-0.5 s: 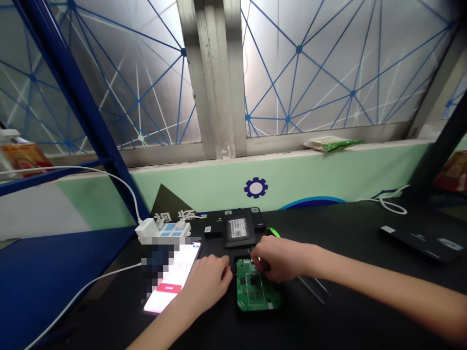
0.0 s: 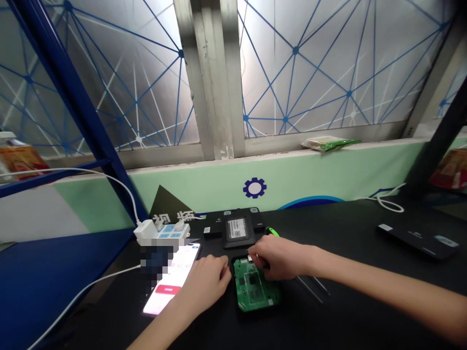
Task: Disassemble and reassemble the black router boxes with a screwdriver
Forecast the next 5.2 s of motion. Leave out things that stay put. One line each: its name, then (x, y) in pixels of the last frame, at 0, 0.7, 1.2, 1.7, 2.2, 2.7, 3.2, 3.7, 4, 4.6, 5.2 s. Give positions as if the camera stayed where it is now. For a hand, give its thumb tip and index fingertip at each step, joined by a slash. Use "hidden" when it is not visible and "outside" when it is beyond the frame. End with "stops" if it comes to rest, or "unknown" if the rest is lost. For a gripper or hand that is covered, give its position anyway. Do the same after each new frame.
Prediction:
green circuit board: (256, 286) (276, 242) (279, 235) (271, 238) (276, 236) (275, 244) (274, 249) (273, 252) (268, 264) (255, 282) (256, 286)
left hand: (225, 268)/(221, 280) (226, 265)/(224, 281) (227, 266)/(223, 281) (226, 270)/(225, 284) (226, 271)/(223, 284) (227, 271)/(225, 283) (228, 276)/(227, 292) (230, 276)/(229, 292) (229, 279)/(228, 294) stops
right hand: (271, 272)/(265, 271) (277, 247)/(295, 242) (278, 241)/(297, 238) (271, 241)/(291, 239) (274, 243)/(294, 240) (274, 248)/(294, 248) (275, 251)/(295, 252) (275, 256)/(294, 255) (272, 263)/(290, 265) (272, 273)/(283, 275) (272, 273)/(282, 278)

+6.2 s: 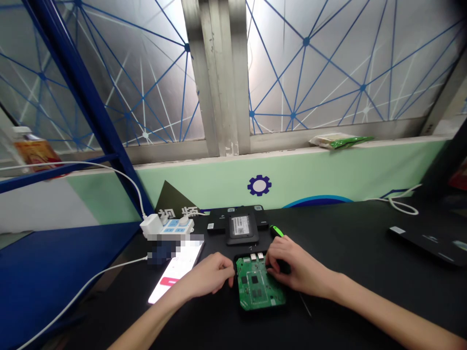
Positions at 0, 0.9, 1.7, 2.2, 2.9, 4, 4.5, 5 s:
black router cover with white label: (242, 227) (242, 227) (240, 227) (246, 226) (258, 275) (258, 279) stops
left hand: (234, 272)/(230, 290) (233, 273)/(231, 290) (233, 273)/(232, 290) (231, 274)/(231, 290) (232, 274)/(230, 289) (231, 274)/(229, 289) (226, 268)/(225, 281) (227, 265)/(224, 279)
right hand: (274, 270)/(282, 274) (258, 246)/(250, 230) (239, 246)/(231, 213) (248, 246)/(236, 213) (266, 312)/(247, 264) (258, 313)/(243, 267) stops

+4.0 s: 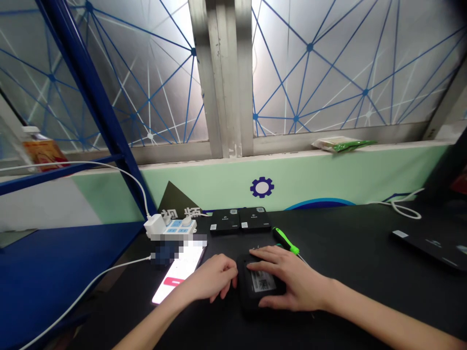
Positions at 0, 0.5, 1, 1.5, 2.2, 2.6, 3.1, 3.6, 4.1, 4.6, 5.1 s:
lime green and black screwdriver: (293, 248) (293, 248) (293, 248) (294, 247) (295, 247) (301, 217) (310, 226) (295, 235) (294, 242) stops
left hand: (235, 274)/(233, 289) (230, 268)/(229, 281) (231, 266)/(228, 279) (232, 263)/(229, 277) (244, 259)/(241, 259) (249, 265)/(243, 259) stops
right hand: (263, 313)/(247, 268) (262, 313)/(248, 269) (264, 312)/(248, 270) (271, 260)/(261, 243) (293, 248)/(299, 248) (294, 219)/(306, 226) (297, 216)/(300, 224) (286, 228)/(288, 236) (279, 236)/(279, 246) (276, 238)/(274, 242) (279, 237)/(277, 245)

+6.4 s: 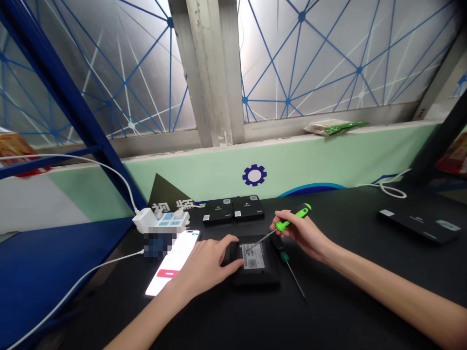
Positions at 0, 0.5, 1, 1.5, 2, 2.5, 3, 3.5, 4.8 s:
left hand: (241, 260)/(238, 245) (241, 264)/(247, 255) (241, 264)/(249, 254) (242, 264)/(249, 254) (237, 251)/(240, 244) (237, 251)/(240, 243) (235, 252)/(241, 239) (235, 250)/(240, 245) (233, 249)/(238, 243)

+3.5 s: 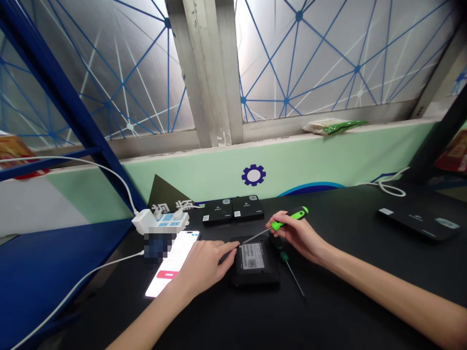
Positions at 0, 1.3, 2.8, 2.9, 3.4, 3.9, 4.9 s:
lime green and black screwdriver: (279, 224) (282, 222) (294, 216) (294, 216) (297, 219) (288, 225) (293, 226)
left hand: (234, 250)/(240, 245) (233, 249)/(237, 244) (235, 251)/(233, 234) stops
right hand: (274, 215)/(275, 223) (276, 213)/(276, 220) (287, 206)/(288, 218) (288, 206)/(289, 218) (287, 209)/(292, 222) (280, 219)/(284, 231) (284, 216)/(293, 228)

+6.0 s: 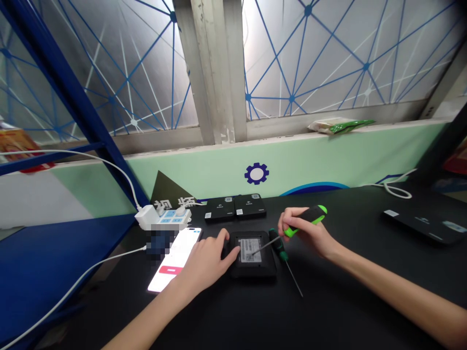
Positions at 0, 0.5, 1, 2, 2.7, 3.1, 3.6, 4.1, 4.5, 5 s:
black router cover with white label: (251, 251) (245, 260) (249, 257) (254, 252) stops
black router housing shell: (254, 275) (254, 286) (249, 283) (257, 275) stops
lime green and black screwdriver: (293, 229) (287, 227) (271, 212) (261, 205) (261, 205) (264, 207) stops
left hand: (236, 246)/(229, 243) (236, 240)/(242, 238) (239, 242)/(246, 236) (245, 245)/(250, 231) (246, 250)/(248, 231) stops
right hand: (284, 220)/(288, 233) (276, 221)/(278, 232) (254, 206)/(267, 213) (259, 223)/(257, 222) (260, 223)/(255, 221) (259, 223)/(260, 226) stops

